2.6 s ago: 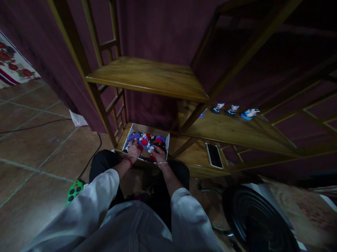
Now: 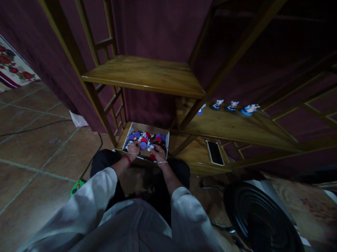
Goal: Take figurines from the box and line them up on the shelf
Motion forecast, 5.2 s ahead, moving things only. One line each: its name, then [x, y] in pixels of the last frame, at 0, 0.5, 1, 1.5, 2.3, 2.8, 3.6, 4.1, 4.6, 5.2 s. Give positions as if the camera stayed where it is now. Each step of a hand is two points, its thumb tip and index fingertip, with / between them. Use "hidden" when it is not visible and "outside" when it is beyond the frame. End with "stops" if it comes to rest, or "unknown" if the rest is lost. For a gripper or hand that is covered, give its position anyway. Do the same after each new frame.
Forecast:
white cat figurine with purple base: [143, 146] [146, 149] [147, 151] [147, 150] [148, 148] stops
left hand: [140, 145]/[141, 145] [143, 148]/[144, 150] [144, 150]/[145, 151] [143, 151]/[145, 150] [145, 150]/[147, 149] [149, 149]/[148, 147] [147, 148]/[147, 146] stops

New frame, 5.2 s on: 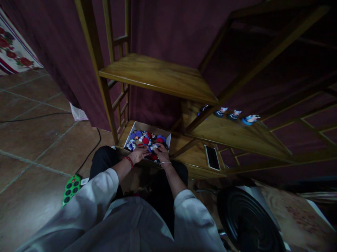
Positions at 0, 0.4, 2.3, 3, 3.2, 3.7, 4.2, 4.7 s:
right hand: [154, 148]/[155, 143] [153, 151]/[154, 145] [151, 153]/[147, 148] stops

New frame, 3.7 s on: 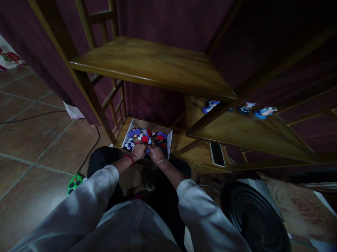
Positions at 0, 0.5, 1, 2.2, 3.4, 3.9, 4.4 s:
white cat figurine with purple base: [148, 150] [148, 150] [149, 149] [149, 146] [151, 143] stops
left hand: [143, 151]/[146, 149] [143, 150]/[147, 148] [147, 150]/[148, 148] [145, 148]/[148, 149] [150, 147]/[150, 145] [150, 148]/[149, 145] [153, 148]/[151, 145]
right hand: [151, 152]/[147, 148] [151, 151]/[147, 148] [151, 151]/[147, 146] [151, 150]/[149, 142] [151, 147]/[151, 143] stops

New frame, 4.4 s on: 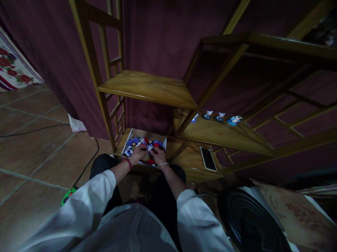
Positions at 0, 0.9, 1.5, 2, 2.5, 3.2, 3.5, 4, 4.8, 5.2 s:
white cat figurine with purple base: [150, 148] [155, 149] [164, 152] [175, 155] [188, 155] [210, 149] [216, 144] [221, 134] [216, 125] [215, 122]
left hand: [150, 151]/[148, 149] [155, 152]/[155, 149] [163, 156]/[164, 152] [172, 161]/[174, 156] [180, 159]/[183, 156] [199, 151]/[206, 150] [204, 147]/[212, 145] [210, 140]/[214, 137] [213, 135]/[216, 130] [215, 135]/[214, 129]
right hand: [150, 151]/[150, 148] [154, 154]/[154, 149] [164, 158]/[165, 150] [175, 162]/[176, 153] [188, 163]/[188, 152] [211, 158]/[211, 146] [216, 152]/[217, 142] [221, 141]/[222, 132] [215, 130]/[217, 119] [214, 127]/[216, 117]

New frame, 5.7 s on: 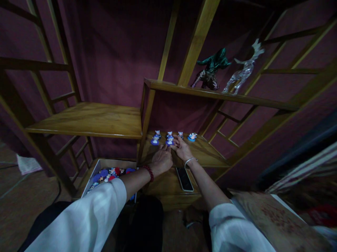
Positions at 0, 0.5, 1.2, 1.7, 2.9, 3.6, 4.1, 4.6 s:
right hand: [169, 145]/[171, 135] [169, 145]/[172, 135] [168, 145]/[170, 136] [174, 143]/[171, 138] [176, 142]/[170, 141] [180, 141]/[177, 141] [166, 140]/[162, 137] [161, 132]/[160, 129]

